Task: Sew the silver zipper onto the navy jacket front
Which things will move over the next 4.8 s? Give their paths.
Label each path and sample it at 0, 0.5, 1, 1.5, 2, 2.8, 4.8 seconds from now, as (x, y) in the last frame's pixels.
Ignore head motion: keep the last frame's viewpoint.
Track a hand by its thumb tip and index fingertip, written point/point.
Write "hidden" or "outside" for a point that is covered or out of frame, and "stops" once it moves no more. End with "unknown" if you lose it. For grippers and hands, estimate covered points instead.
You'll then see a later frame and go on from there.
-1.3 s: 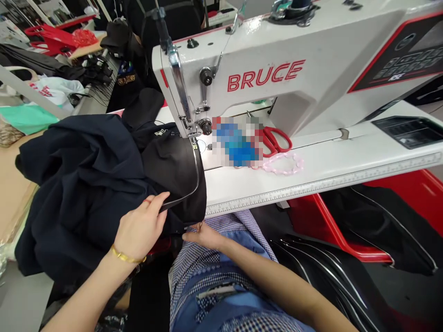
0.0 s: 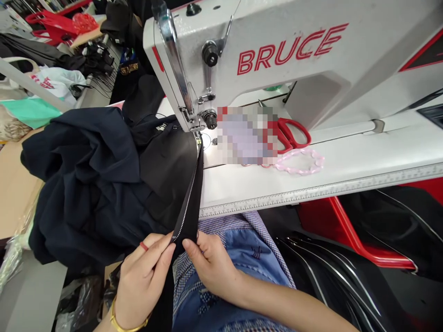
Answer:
navy jacket: (114, 189) (112, 186) (118, 180) (127, 168) (128, 166) (135, 160) (103, 184)
silver zipper on black tape: (190, 196) (197, 195) (201, 184) (203, 187) (203, 184) (205, 177) (186, 205)
left hand: (168, 247)/(177, 235) (186, 250)/(186, 236) (199, 234)/(197, 238) (196, 168)/(189, 148) (195, 178)/(200, 161) (199, 173)/(199, 154) (192, 159)/(195, 150)
right hand: (184, 242)/(185, 255) (193, 244)/(205, 264) (208, 232)/(200, 230) (211, 229)/(202, 226) (211, 227)/(202, 225) (213, 199)/(206, 199) unknown

